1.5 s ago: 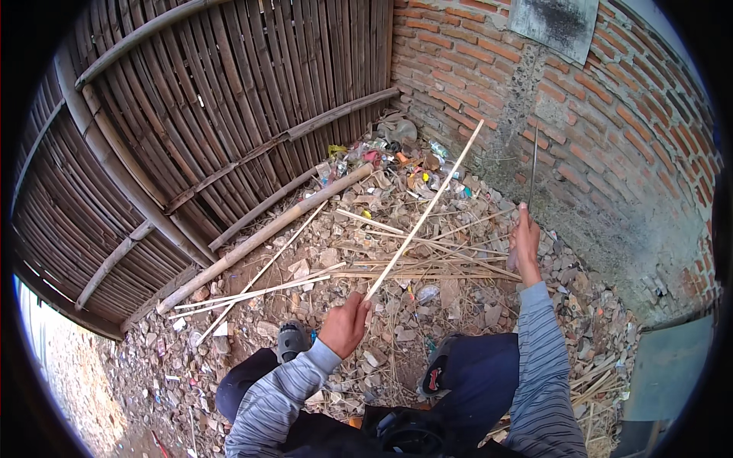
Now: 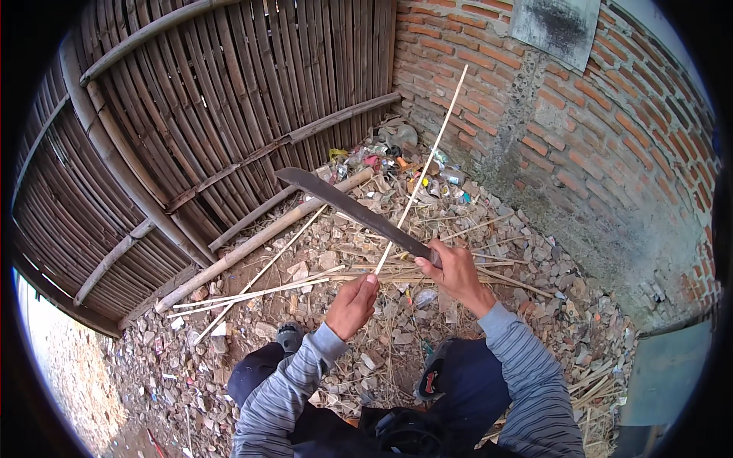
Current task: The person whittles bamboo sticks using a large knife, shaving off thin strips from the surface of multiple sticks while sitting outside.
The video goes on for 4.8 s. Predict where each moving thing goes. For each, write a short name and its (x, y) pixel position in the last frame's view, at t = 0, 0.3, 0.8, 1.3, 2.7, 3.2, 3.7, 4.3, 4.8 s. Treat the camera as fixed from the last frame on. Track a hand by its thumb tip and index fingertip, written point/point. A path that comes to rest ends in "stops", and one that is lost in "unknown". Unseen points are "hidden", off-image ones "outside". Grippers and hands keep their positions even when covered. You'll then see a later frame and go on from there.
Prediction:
large dark machete: (364, 215) (354, 227) (358, 219) (385, 196) (391, 209) (489, 179) (454, 175) (357, 229) (356, 231)
long thin bamboo strip: (423, 176) (437, 180) (436, 186) (431, 186) (447, 207) (458, 228) (451, 225) (421, 204) (409, 224)
left hand: (374, 276)/(375, 296) (376, 276)/(372, 294) (377, 278)/(374, 299) (374, 277)/(372, 297) (380, 298)/(374, 314) (387, 304)/(380, 313) (404, 300)/(390, 275) (383, 283)/(382, 288) (382, 291)/(374, 297)
right hand: (415, 262)/(430, 254) (414, 269)/(429, 255) (415, 262)/(429, 253) (431, 246)/(446, 241) (441, 249)/(453, 239) (477, 215)/(475, 225) (432, 242)/(441, 252) (404, 273)/(422, 265) (412, 270)/(419, 265)

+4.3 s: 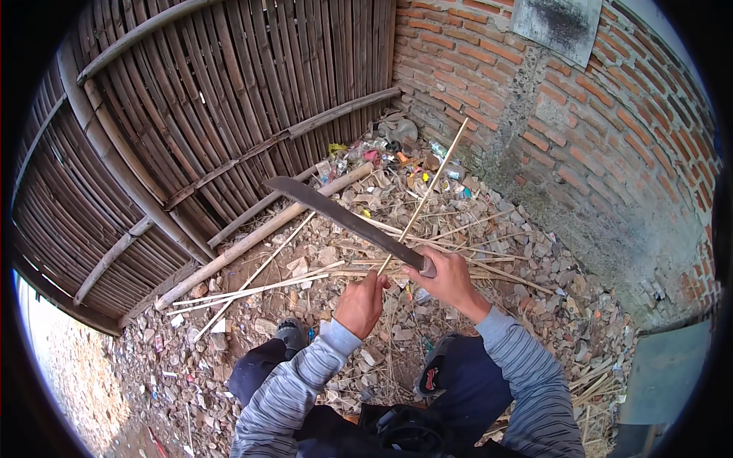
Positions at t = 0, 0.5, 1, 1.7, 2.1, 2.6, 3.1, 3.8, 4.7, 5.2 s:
large dark machete: (357, 226) (356, 227) (406, 195) (431, 179) (385, 240) (538, 183) (362, 236) (365, 233) (410, 197) (428, 186)
long thin bamboo strip: (423, 200) (410, 220) (417, 225) (421, 234) (427, 235) (419, 219) (430, 205) (427, 219) (422, 228) (435, 228)
left hand: (384, 280)/(383, 284) (383, 288)/(374, 294) (378, 291)/(378, 297) (384, 293)/(381, 308) (385, 301)/(381, 315) (371, 292)/(380, 308) (387, 284)/(389, 298) (386, 285)/(384, 306) (384, 289)/(375, 307) (390, 289)/(376, 309)
right hand: (405, 270)/(423, 262) (413, 266)/(420, 261) (445, 245)/(452, 236) (461, 232)/(468, 219) (451, 247)/(452, 234) (524, 229)/(524, 239) (436, 258)/(443, 251) (434, 257)/(435, 247) (453, 239)/(457, 230) (465, 235)/(467, 225)

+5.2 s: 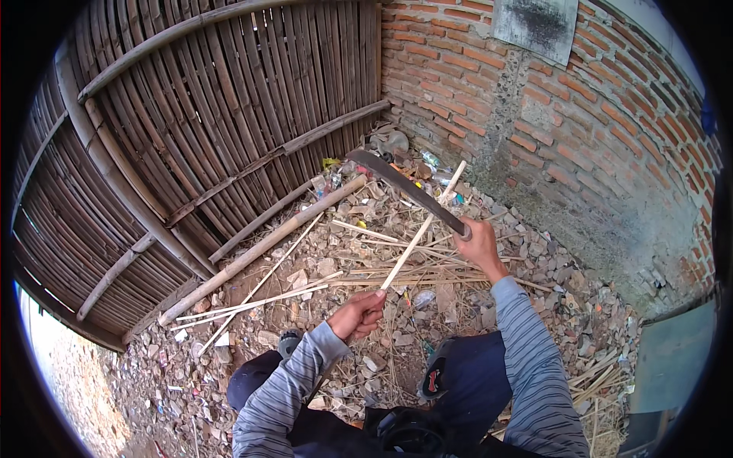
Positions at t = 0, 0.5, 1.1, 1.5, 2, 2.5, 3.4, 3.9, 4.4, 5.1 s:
large dark machete: (415, 192) (422, 190) (434, 175) (488, 194) (489, 169) (477, 171) (475, 147) (451, 147) (475, 145) (344, 233)
long thin bamboo strip: (421, 230) (424, 236) (418, 247) (429, 230) (433, 232) (418, 216) (414, 242) (412, 245) (426, 234) (427, 215)
left hand: (382, 291)/(370, 310) (384, 297)/(373, 314) (375, 306)/(363, 324) (379, 304)/(368, 322) (392, 306)/(393, 313) (390, 290)/(381, 286) (393, 309)/(382, 303) (385, 308)/(392, 295) (391, 298)/(393, 297) (379, 276)/(379, 300)
right hand: (453, 236)/(455, 226) (459, 233)/(462, 224) (466, 225)/(470, 220) (478, 217)/(475, 227) (459, 216)/(461, 220) (472, 217)/(450, 227) (436, 231)/(428, 224) (422, 239)/(419, 231) (438, 225)/(429, 218) (404, 271)/(424, 258)

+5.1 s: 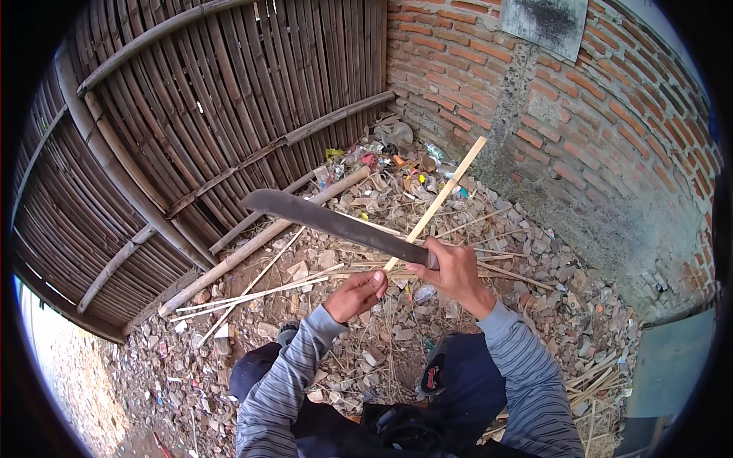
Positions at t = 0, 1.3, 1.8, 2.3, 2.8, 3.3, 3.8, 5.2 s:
large dark machete: (346, 227) (424, 153) (374, 228) (316, 278) (333, 262) (341, 259) (440, 174) (333, 266)
long thin bamboo strip: (432, 210) (366, 140) (382, 227) (378, 227) (395, 229) (402, 235) (383, 228) (389, 230)
left hand: (381, 271)/(381, 296) (352, 217)/(335, 230) (379, 290)/(357, 296) (374, 292)/(364, 290) (386, 298)/(357, 304) (393, 302)/(361, 308) (377, 297)/(351, 308) (362, 295)/(359, 300)
right hand: (407, 267)/(427, 254) (451, 232)/(455, 241) (414, 280)/(425, 274) (390, 294)/(394, 282) (400, 288)/(403, 279) (406, 280)/(406, 271) (446, 231)/(452, 235) (389, 291)/(404, 278)

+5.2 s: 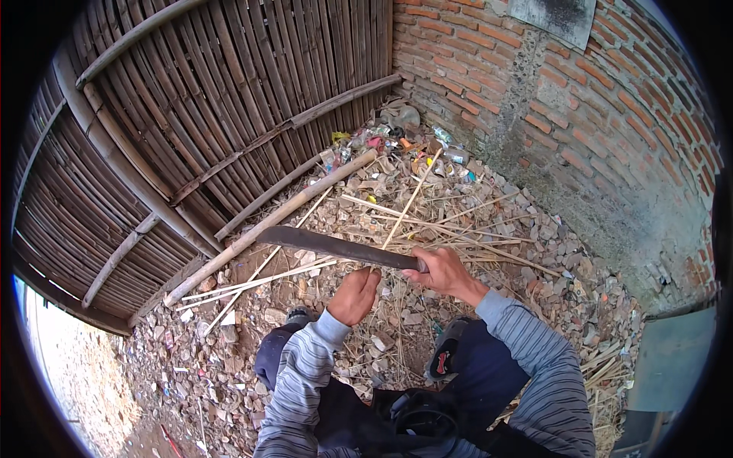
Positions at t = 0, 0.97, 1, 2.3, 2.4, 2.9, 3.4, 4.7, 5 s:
large dark machete: (346, 248) (354, 235) (352, 242) (428, 161) (428, 165) (362, 222) (367, 213) (381, 205) (383, 206)
long thin bamboo strip: (404, 211) (407, 209) (406, 212) (413, 235) (416, 239) (414, 220) (400, 212) (403, 218) (410, 219)
left hand: (377, 277)/(373, 283) (380, 278)/(375, 282) (380, 278)/(375, 282) (384, 290)/(377, 298) (387, 291)/(381, 297) (389, 277)/(394, 295) (375, 273)/(366, 273) (381, 281)/(371, 286) (383, 281)/(374, 286)
right hand: (404, 273)/(418, 260) (410, 266)/(422, 253) (410, 268)/(422, 254) (450, 211)/(456, 218) (453, 211)/(458, 220) (414, 259)/(425, 255) (417, 256)/(428, 253) (424, 243)/(434, 239) (430, 242)/(439, 234)

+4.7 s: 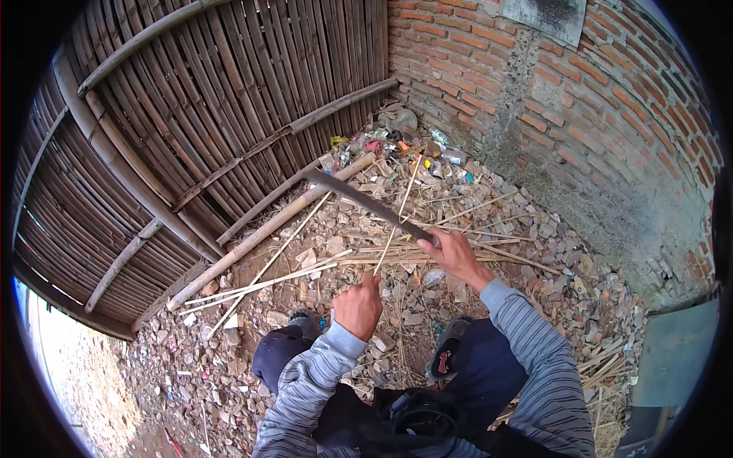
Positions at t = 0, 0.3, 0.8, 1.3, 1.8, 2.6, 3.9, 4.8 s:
large dark machete: (376, 207) (378, 208) (395, 194) (493, 194) (498, 166) (504, 161) (347, 228) (338, 242)
long thin bamboo strip: (397, 219) (405, 220) (404, 229) (385, 256) (409, 239) (399, 223) (391, 201) (391, 210)
left hand: (377, 281)/(367, 286) (379, 281)/(371, 286) (377, 293)/(366, 296) (354, 320)/(345, 323) (380, 278)/(370, 276) (360, 283)/(365, 295) (363, 262)/(356, 267) (363, 271)/(355, 275)
right hand: (418, 243)/(429, 239) (424, 242)/(434, 234) (438, 230)/(450, 223) (487, 195)/(485, 214) (473, 201)/(461, 201) (495, 193)/(477, 214) (399, 257)/(410, 249) (397, 257)/(408, 252)

